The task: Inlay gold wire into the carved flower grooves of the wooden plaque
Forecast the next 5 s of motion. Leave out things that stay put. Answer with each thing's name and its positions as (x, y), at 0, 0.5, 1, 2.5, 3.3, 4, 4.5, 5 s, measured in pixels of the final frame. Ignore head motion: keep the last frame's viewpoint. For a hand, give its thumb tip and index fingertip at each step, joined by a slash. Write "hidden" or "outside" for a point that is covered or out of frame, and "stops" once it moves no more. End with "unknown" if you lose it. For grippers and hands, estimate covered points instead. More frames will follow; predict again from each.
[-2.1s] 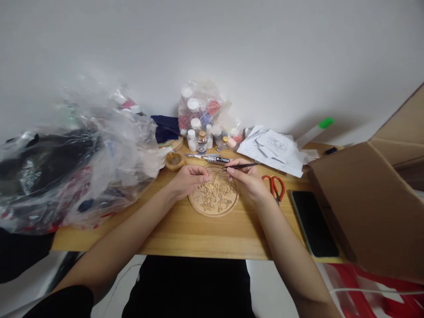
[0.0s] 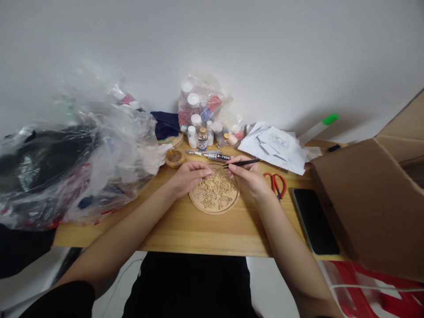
left hand: (211, 173)/(208, 173) (212, 175)/(207, 174) (209, 169)/(205, 174) (211, 172)/(207, 173) (212, 171)/(208, 176) (210, 168)/(207, 171) (209, 161)/(204, 173) (210, 166)/(207, 173)

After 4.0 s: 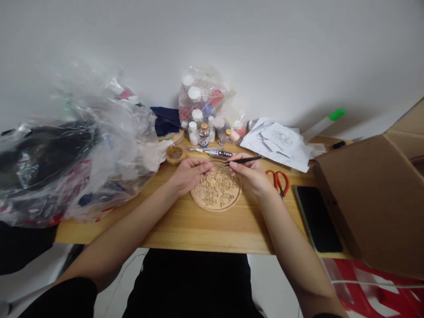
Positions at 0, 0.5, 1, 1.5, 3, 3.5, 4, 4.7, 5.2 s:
left hand: (212, 165)/(209, 168) (210, 158)/(205, 170) (212, 163)/(209, 170) (151, 233)/(134, 229) (143, 246)/(140, 239) (150, 248)/(146, 242) (145, 244)/(140, 239) (146, 246)/(142, 240) (143, 251)/(139, 243)

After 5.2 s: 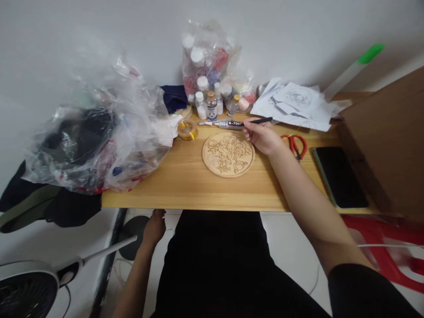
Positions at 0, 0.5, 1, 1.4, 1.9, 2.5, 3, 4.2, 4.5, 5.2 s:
left hand: (170, 220)/(166, 214) (175, 220)/(170, 217) (192, 217)/(194, 209) (248, 231)/(255, 227) (217, 172)/(221, 160) (220, 177)/(220, 159) (219, 177)/(220, 160) (219, 178)/(224, 163) (219, 178)/(223, 162) (219, 176)/(219, 160)
right hand: (240, 123)/(246, 125) (241, 123)/(245, 125) (240, 123)/(245, 124) (241, 122)/(244, 125) (245, 116)/(248, 121) (243, 115)/(248, 121) (243, 116)/(247, 122) stops

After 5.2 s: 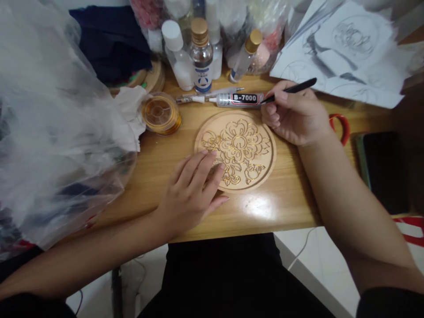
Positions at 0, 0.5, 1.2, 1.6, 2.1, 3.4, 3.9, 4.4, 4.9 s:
black tweezers: (286, 92) (285, 92) (285, 92) (286, 91) (285, 92) (324, 81) (256, 182) stops
round wooden plaque with flower pattern: (235, 150) (235, 150) (235, 150) (235, 150) (235, 150) (232, 155) (225, 151) stops
left hand: (224, 192)/(222, 168) (221, 188)/(222, 159) (224, 192)/(227, 172) (223, 191)/(223, 164) (225, 192)/(223, 166) (222, 192)/(220, 188) (219, 188)/(218, 185) stops
right hand: (275, 94)/(273, 100) (272, 95)/(272, 97) (272, 93)/(272, 99) (274, 95)/(273, 98) (273, 93)/(272, 99) (288, 84)/(295, 84) (234, 185)/(228, 182) stops

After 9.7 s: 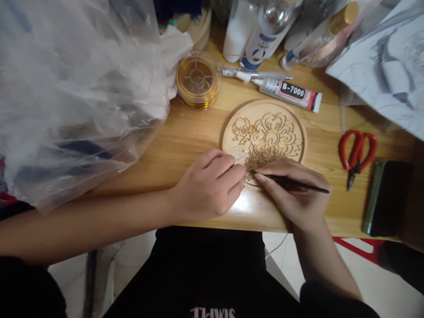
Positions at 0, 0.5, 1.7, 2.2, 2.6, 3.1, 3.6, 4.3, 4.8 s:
black tweezers: (289, 182) (288, 182) (289, 182) (291, 183) (288, 183) (288, 182) (285, 188) (287, 189) (296, 188)

